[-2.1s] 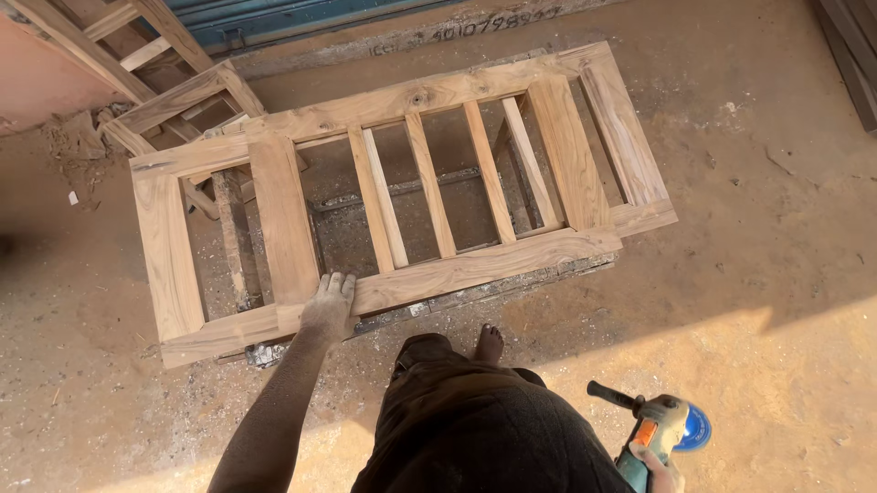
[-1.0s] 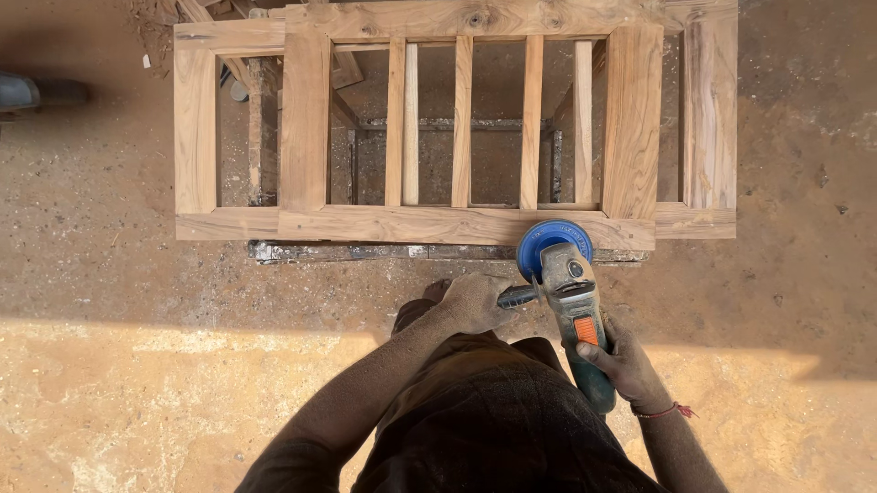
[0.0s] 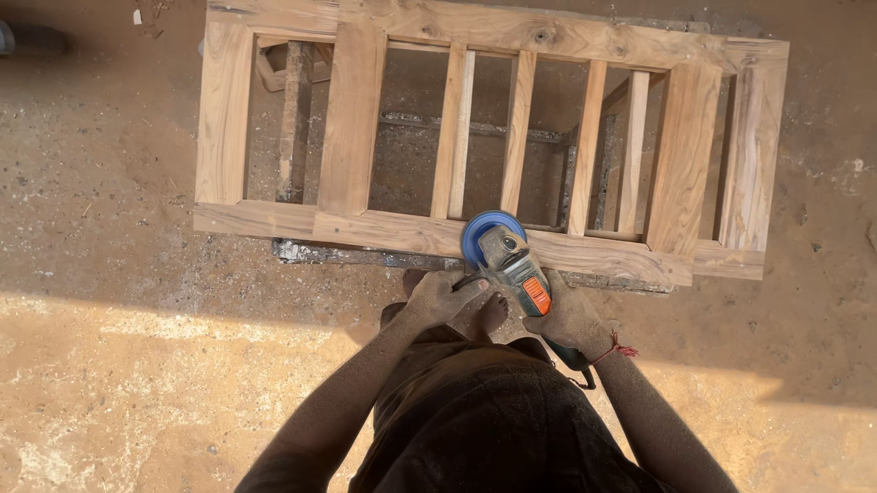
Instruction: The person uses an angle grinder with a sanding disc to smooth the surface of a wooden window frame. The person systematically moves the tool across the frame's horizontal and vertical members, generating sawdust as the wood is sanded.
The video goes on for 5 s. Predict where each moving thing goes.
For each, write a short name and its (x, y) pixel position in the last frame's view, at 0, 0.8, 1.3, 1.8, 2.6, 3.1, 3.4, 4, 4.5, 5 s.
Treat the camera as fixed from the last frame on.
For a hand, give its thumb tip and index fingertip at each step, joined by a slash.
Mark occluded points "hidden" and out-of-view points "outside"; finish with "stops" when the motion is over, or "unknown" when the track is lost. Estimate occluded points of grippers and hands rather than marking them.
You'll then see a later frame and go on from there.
angle grinder with blue sanding disc: (519, 273) (514, 274) (515, 260) (517, 165) (503, 52) (503, 49) (501, 121) (499, 237) (503, 234) (508, 103)
left hand: (485, 286)/(467, 292) (479, 292)/(474, 292) (481, 276)/(475, 275) (483, 179)/(470, 196) (474, 60)/(462, 86) (470, 60)/(460, 90) (469, 136)/(461, 160) (465, 260)/(461, 268) (467, 253)/(461, 250) (476, 118)/(464, 143)
right hand: (528, 327)/(546, 279) (529, 326)/(540, 271) (530, 314)/(544, 263) (527, 222)/(542, 174) (525, 108)/(534, 72) (524, 107)/(533, 71) (527, 174)/(533, 135) (520, 290)/(532, 244) (519, 287)/(534, 238) (530, 160)/(541, 123)

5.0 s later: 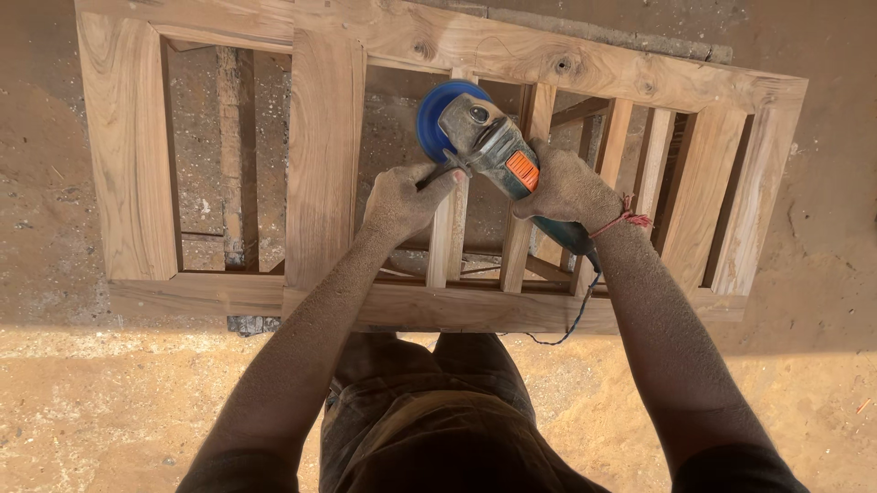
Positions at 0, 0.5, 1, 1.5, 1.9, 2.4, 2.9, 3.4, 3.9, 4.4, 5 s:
angle grinder with blue sanding disc: (496, 145) (510, 72) (491, 235) (478, 342) (466, 340) (324, 302) (419, 319) (509, 357) (593, 370) (662, 393) (439, 331)
left hand: (461, 177)/(443, 192) (473, 96)/(453, 114) (457, 267)/(449, 267) (443, 374)/(438, 358) (429, 366)/(415, 348) (288, 335)/(289, 325) (378, 347)/(376, 334) (473, 378)/(471, 363) (564, 387)/(551, 373) (643, 402)/(610, 389) (404, 356)/(399, 350)
right hand: (520, 218)/(532, 162) (527, 155)/(543, 99) (517, 298)/(524, 244) (496, 394)/(511, 333) (470, 398)/(487, 344) (380, 372)/(374, 286) (449, 391)/(455, 318) (518, 420)/(535, 360) (598, 432)/(612, 381) (635, 447)/(659, 406) (470, 395)/(481, 337)

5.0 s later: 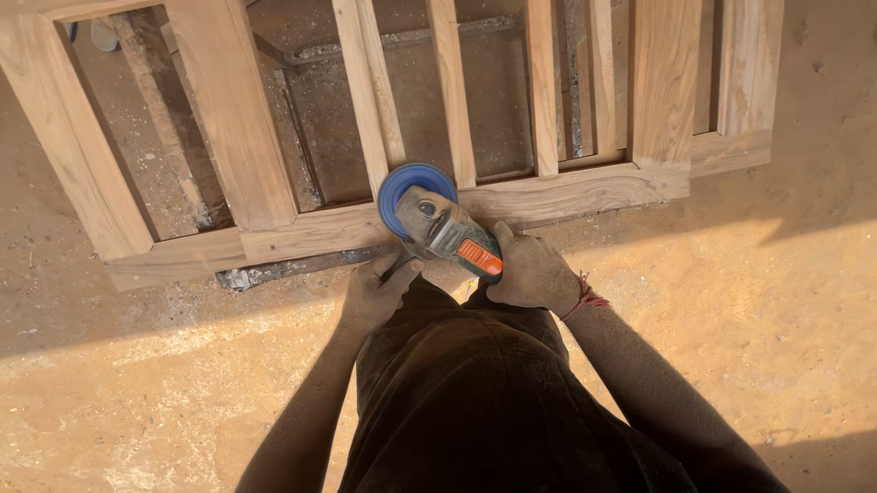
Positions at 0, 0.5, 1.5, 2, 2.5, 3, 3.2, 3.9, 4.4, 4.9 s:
angle grinder with blue sanding disc: (449, 234) (483, 232) (692, 243) (712, 246) (690, 103) outside outside outside outside outside
left hand: (417, 263)/(416, 262) (443, 263)/(443, 252) (660, 259)/(645, 249) (692, 250)/(659, 241) (655, 110)/(610, 121) outside outside outside outside outside
right hand: (493, 291)/(497, 233) (521, 295)/(525, 232) (700, 310)/(712, 260) (698, 312)/(722, 261) (678, 204)/(718, 124) (640, 53)/outside (588, 31)/outside (376, 8)/outside outside (516, 14)/outside

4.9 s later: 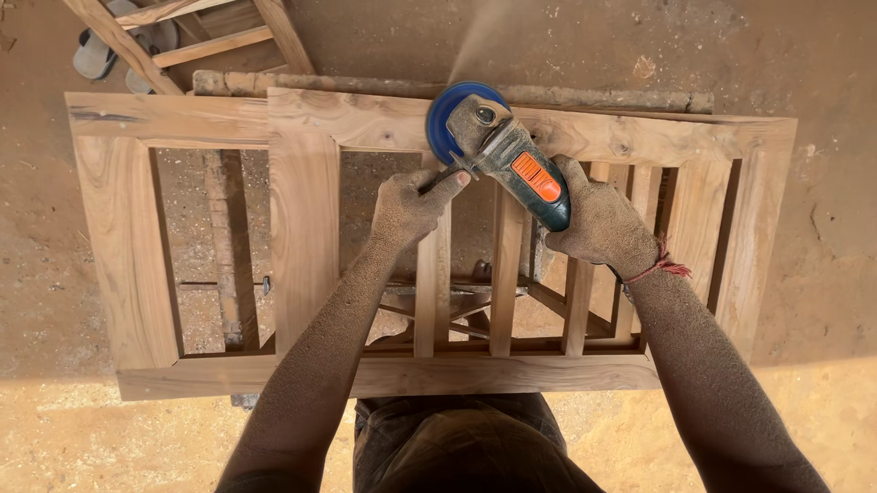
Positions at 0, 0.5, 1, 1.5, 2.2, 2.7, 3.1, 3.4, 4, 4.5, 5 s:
angle grinder with blue sanding disc: (506, 147) (628, 179) (716, 216) (610, 167) (687, 242) (650, 359) (632, 426) (629, 420) (670, 157) (645, 350) (623, 435)
left hand: (466, 177)/(447, 200) (589, 200)/(553, 216) (680, 229)/(639, 236) (570, 186)/(546, 196) (660, 251)/(619, 261) (632, 364)/(602, 356) (616, 428)/(579, 417) (621, 417)/(585, 401) (631, 170)/(594, 172) (625, 363)/(601, 351) (608, 443)/(579, 427)
right hand: (550, 243)/(557, 161) (648, 272)/(666, 199) (707, 302)/(735, 246) (635, 259)/(651, 198) (681, 324)/(703, 272) (644, 427)/(666, 384) (615, 487)/(639, 450) (597, 475)/(626, 443) (660, 257)/(687, 209) (644, 419)/(661, 375) outside/(629, 456)

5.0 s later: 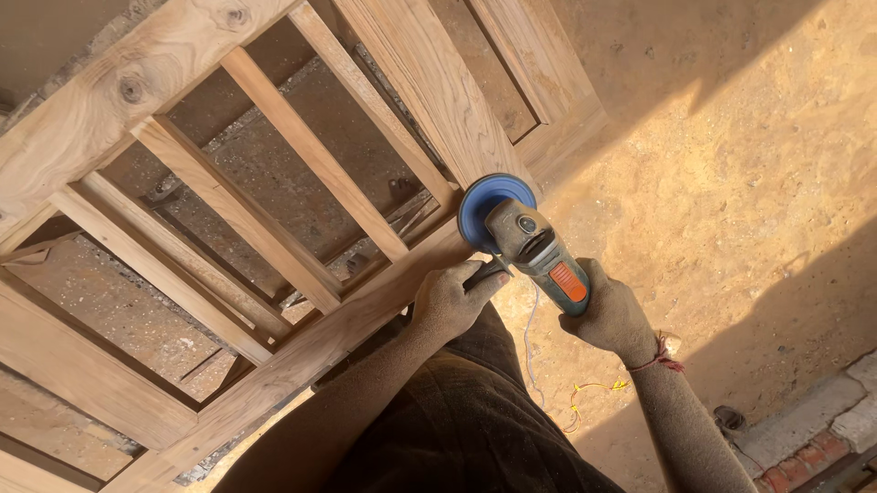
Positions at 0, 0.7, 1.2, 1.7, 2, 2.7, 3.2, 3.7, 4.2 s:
angle grinder with blue sanding disc: (543, 255) (460, 67) (205, 36) outside outside (202, 47) outside (361, 6) outside
left hand: (506, 278)/(488, 278) (413, 91)/(383, 109) (168, 82)/(176, 119) outside/(6, 260) outside/(40, 240) (172, 115)/(204, 129) (306, 12)/(320, 41) (311, 60)/(314, 73) outside/(320, 23)
right hand: (567, 317)/(575, 267) (482, 179)/(503, 108) (300, 146)/(300, 65) (122, 231)/(70, 157) (123, 204)/(83, 140) (309, 119)/(283, 34) (442, 63)/outside (428, 106)/(427, 33) (444, 56)/outside

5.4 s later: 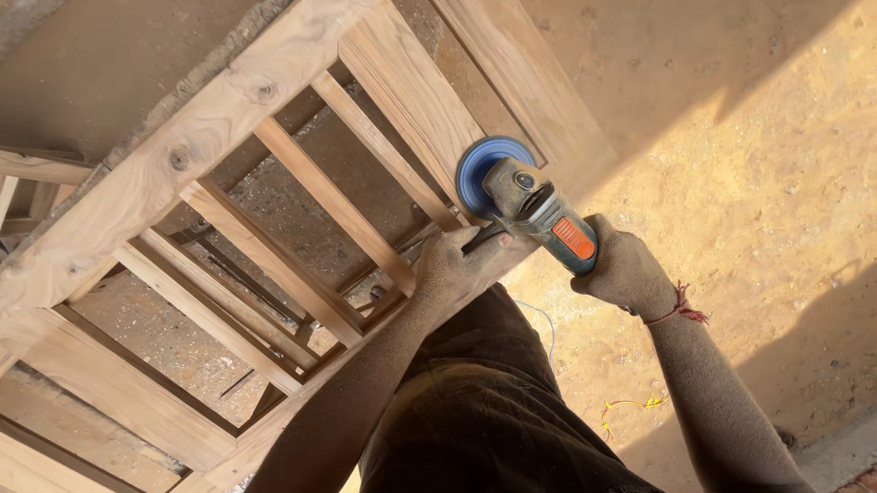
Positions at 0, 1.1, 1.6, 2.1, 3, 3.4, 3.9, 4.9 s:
angle grinder with blue sanding disc: (544, 212) (278, 383) (314, 356) (413, 319) (615, 227) (440, 307) (280, 377) (512, 281)
left hand: (506, 242)/(490, 243) (273, 424)/(284, 413) (300, 401)/(311, 385) (387, 368)/(390, 350) (578, 270)/(560, 264) (417, 353)/(410, 333) (277, 415)/(284, 400) (489, 324)/(483, 319)
right hand: (578, 281)/(584, 231) (355, 405)/(332, 353) (390, 387)/(361, 325) (480, 363)/(466, 306) (645, 297)/(650, 239) (502, 353)/(489, 303) (360, 407)/(339, 351) (571, 337)/(563, 284)

